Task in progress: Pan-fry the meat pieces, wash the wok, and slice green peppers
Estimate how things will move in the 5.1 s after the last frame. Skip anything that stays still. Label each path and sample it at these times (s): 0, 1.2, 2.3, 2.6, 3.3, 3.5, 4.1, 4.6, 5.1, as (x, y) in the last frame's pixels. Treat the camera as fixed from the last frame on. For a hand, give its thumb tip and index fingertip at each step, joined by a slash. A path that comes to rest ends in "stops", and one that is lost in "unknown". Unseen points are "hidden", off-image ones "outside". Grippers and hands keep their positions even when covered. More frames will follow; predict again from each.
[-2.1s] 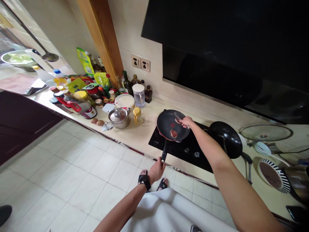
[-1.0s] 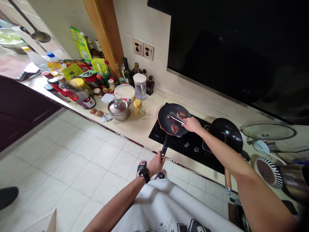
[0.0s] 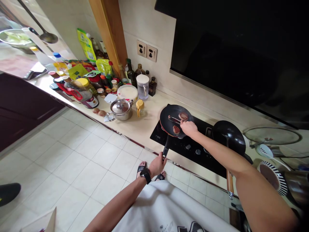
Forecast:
metal tongs: (176, 121) (189, 119) (201, 160) (202, 158) (206, 162) (205, 162) (203, 163) (201, 162) (200, 162)
left hand: (166, 158)/(164, 156) (165, 158)/(164, 157) (173, 153)/(168, 151) (170, 154)/(165, 153) (166, 155)/(165, 151) (166, 157)/(164, 152) (171, 157)/(169, 157) (187, 154)/(184, 155) (188, 153)/(185, 154)
right hand: (183, 125)/(182, 121) (192, 126)/(191, 126) (202, 172)/(198, 168) (203, 169)/(198, 167) (207, 172)/(200, 173) (207, 173)/(199, 174) (204, 173)/(197, 173) (201, 173)/(197, 175) (201, 172)/(196, 173)

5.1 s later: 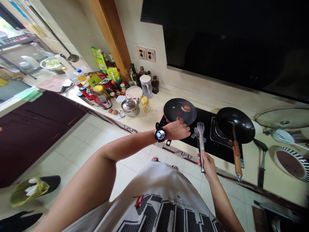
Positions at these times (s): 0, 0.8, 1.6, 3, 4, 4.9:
metal tongs: (201, 143) (192, 125) (192, 120) (192, 116) (195, 115) (193, 118)
seared reddish meat piece: (180, 120) (180, 120) (182, 116) (185, 113) (188, 113) (189, 114)
left hand: (186, 132)/(184, 134) (168, 150)/(168, 147) (168, 149)/(169, 146) (168, 149)/(169, 146) (168, 149)/(169, 145) (172, 146)/(171, 144)
right hand: (202, 150)/(199, 154) (195, 131)/(199, 127) (196, 128)/(199, 123) (196, 122)/(198, 122) (200, 123)/(203, 123) (192, 124)/(193, 126)

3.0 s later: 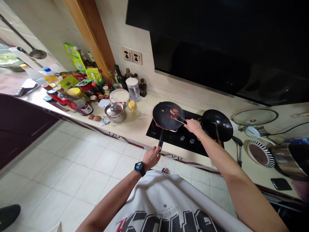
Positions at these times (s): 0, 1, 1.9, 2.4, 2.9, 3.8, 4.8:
metal tongs: (181, 119) (183, 118) (182, 121) (165, 123) (155, 126) (188, 123) (185, 121)
left hand: (159, 154)/(160, 151) (159, 155)/(160, 151) (163, 151)/(162, 149) (161, 143)/(162, 142) (154, 144)/(153, 144) (167, 151)/(168, 147) (160, 154)/(162, 150)
right hand: (184, 125)/(186, 124) (188, 126)/(191, 125) (181, 127)/(182, 129) (162, 133)/(162, 132) (182, 137)/(185, 137) (187, 131)/(188, 132) (188, 126)/(190, 126)

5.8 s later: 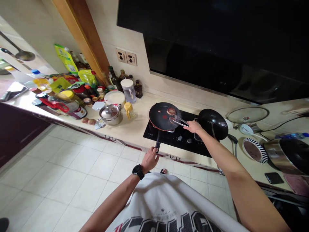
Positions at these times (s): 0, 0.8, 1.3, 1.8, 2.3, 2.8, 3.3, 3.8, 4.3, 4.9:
metal tongs: (181, 121) (182, 121) (180, 119) (180, 117) (179, 114) (179, 114) (178, 114) (182, 122) stops
seared meat piece with pale edge: (171, 111) (171, 111) (171, 111) (171, 112) (170, 111) (167, 109) stops
right hand: (184, 127)/(187, 125) (182, 126)/(188, 128) (183, 126)/(187, 125) (181, 122)/(185, 125) (181, 120)/(185, 119) (180, 119)/(183, 122) (179, 120)/(182, 121) (185, 128)/(186, 128) (187, 128)/(190, 127) (188, 127)/(190, 125)

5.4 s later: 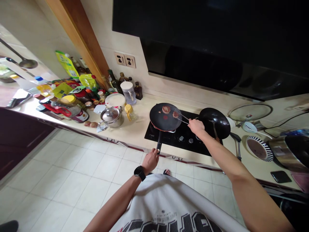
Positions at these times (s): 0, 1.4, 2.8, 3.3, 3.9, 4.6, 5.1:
metal tongs: (182, 119) (182, 118) (177, 125) (178, 125) (170, 126) (174, 119) (177, 122)
seared reddish meat piece: (175, 115) (175, 114) (168, 123) (167, 123) (160, 124) (165, 121) (165, 121)
right hand: (188, 125)/(190, 122) (183, 123)/(184, 124) (183, 130)/(185, 127) (181, 131)/(182, 131) (176, 131)/(178, 128) (178, 125)/(181, 124) (181, 128)/(183, 126)

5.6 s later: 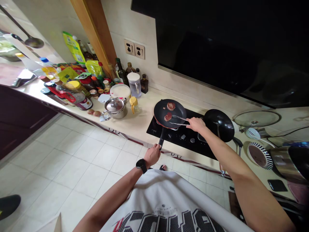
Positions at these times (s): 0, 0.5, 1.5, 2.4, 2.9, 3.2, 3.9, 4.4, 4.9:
metal tongs: (179, 121) (177, 119) (178, 121) (176, 108) (173, 110) (174, 109) (173, 110) (174, 115) (177, 117)
seared meat piece with pale edge: (171, 106) (171, 106) (171, 106) (163, 106) (161, 107) (161, 108) (162, 113) (162, 115) (165, 116)
right hand: (187, 126)/(187, 121) (184, 122)/(184, 119) (183, 125)/(184, 123) (178, 114)/(180, 114) (174, 115)/(177, 116) (176, 116)/(179, 115) (175, 116)/(179, 114) (176, 119)/(180, 118) (179, 121)/(184, 120)

